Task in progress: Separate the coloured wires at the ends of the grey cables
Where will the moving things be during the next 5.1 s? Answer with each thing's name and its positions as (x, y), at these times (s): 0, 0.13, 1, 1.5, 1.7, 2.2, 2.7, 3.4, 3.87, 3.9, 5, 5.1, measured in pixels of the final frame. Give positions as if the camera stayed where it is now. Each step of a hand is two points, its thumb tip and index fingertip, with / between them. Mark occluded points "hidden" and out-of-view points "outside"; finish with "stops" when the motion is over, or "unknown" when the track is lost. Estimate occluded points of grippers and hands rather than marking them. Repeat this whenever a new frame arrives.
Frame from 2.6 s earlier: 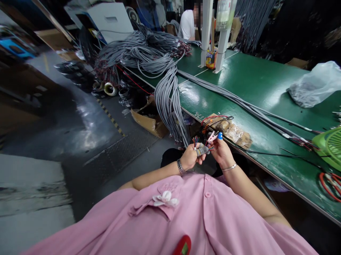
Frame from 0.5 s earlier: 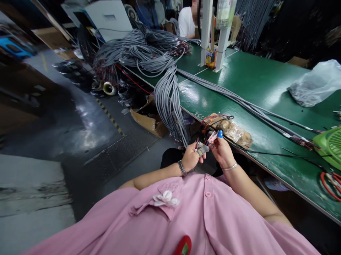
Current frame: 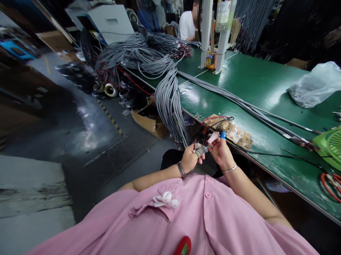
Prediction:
right hand: (223, 133)/(213, 137) (224, 133)/(212, 137) (206, 149)/(206, 150) (206, 150)/(206, 151) (207, 150)/(207, 151) (205, 149)/(206, 151) (206, 149)/(207, 150) (209, 149)/(208, 151) (220, 134)/(212, 139) (219, 134)/(212, 139) (218, 135)/(211, 135) (219, 134)/(211, 136)

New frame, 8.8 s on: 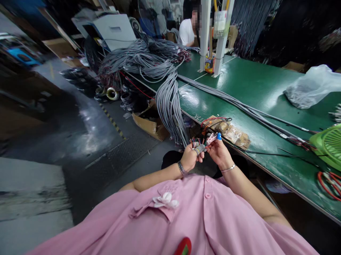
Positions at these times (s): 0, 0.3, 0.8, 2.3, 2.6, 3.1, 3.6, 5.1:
grey cable with coloured wire ends: (196, 145) (194, 146) (199, 146) (199, 152) (200, 154) (194, 149) stops
left hand: (204, 145)/(201, 151) (202, 146)/(200, 152) (203, 146)/(201, 151) (205, 155)/(200, 158) (206, 158)/(202, 160) (203, 149)/(200, 156) (202, 149)/(200, 155) (203, 151)/(201, 158)
right hand: (217, 134)/(212, 138) (218, 134)/(212, 137) (218, 135)/(211, 140) (212, 148)/(211, 150) (204, 152)/(203, 154) (206, 152)/(205, 151) (207, 149)/(206, 150) (203, 147)/(204, 149)

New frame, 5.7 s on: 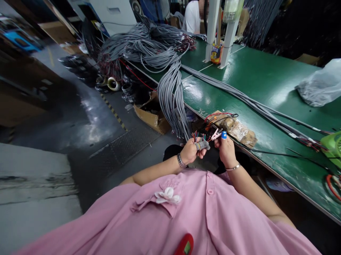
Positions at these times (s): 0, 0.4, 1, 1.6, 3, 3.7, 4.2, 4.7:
grey cable with coloured wire ends: (199, 140) (202, 141) (200, 141) (202, 141) (203, 145) (208, 155) (212, 162) (208, 158)
left hand: (208, 142)/(207, 148) (211, 142)/(206, 149) (209, 143)/(206, 150) (211, 143)/(207, 148) (209, 145)/(206, 148) (205, 154)/(210, 144) (209, 160)/(214, 151) (206, 164)/(213, 152)
right hand: (223, 132)/(216, 138) (223, 130)/(217, 135) (221, 132)/(216, 136) (225, 130)/(214, 135) (228, 133)/(217, 137) (209, 157)/(209, 153) (211, 167)/(213, 159) (211, 161)/(211, 159)

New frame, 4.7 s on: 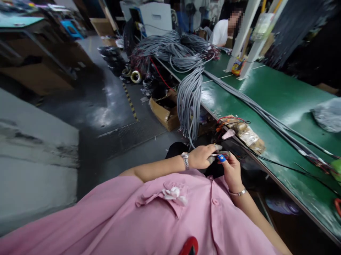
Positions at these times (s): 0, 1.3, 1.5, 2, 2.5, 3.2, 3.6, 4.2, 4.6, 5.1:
grey cable with coloured wire ends: (217, 154) (206, 140) (206, 142) (204, 141) (205, 145) (206, 143) (208, 143) stops
left hand: (213, 159)/(222, 150) (209, 144)/(206, 143) (209, 146)/(205, 148) (207, 143)/(202, 146) (208, 149)/(204, 149) (209, 145)/(206, 150) (211, 146)/(207, 149) stops
right hand: (220, 157)/(219, 155) (209, 143)/(208, 144) (209, 143)/(208, 145) (206, 153)/(206, 157) (208, 146)/(209, 146) (212, 145)/(212, 148) (215, 143)/(213, 143) (214, 143)/(213, 145) (216, 147)/(215, 148) (213, 149)/(214, 152)

